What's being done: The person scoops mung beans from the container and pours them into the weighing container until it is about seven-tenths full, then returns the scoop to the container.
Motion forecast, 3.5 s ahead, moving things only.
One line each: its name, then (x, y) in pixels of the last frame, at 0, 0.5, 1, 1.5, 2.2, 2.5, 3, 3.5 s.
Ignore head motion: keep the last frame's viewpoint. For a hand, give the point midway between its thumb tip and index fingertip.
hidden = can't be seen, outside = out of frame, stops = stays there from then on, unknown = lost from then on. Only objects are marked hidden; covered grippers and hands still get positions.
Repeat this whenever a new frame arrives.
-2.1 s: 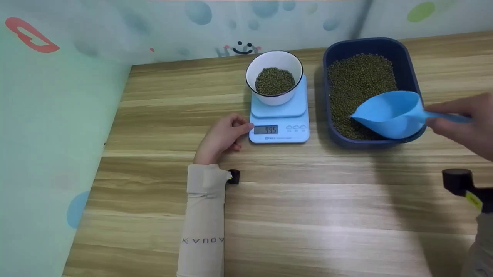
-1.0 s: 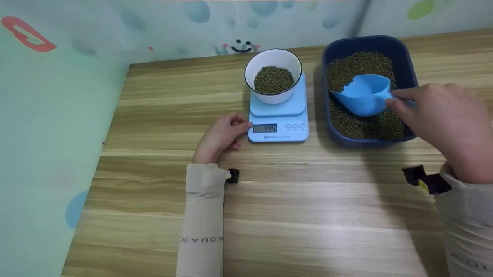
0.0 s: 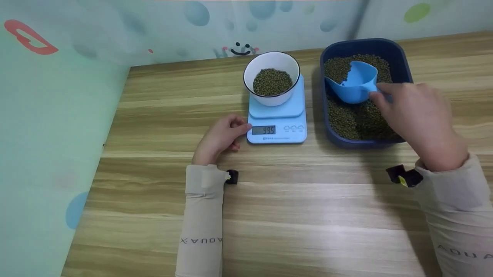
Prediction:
light blue plastic scoop: (357, 83) (356, 83) (357, 80) (357, 79) (365, 71) (365, 68) (360, 59) (356, 54)
right hand: (372, 87) (371, 98) (373, 107) (376, 107) (391, 96) (391, 94) (385, 85) (381, 79)

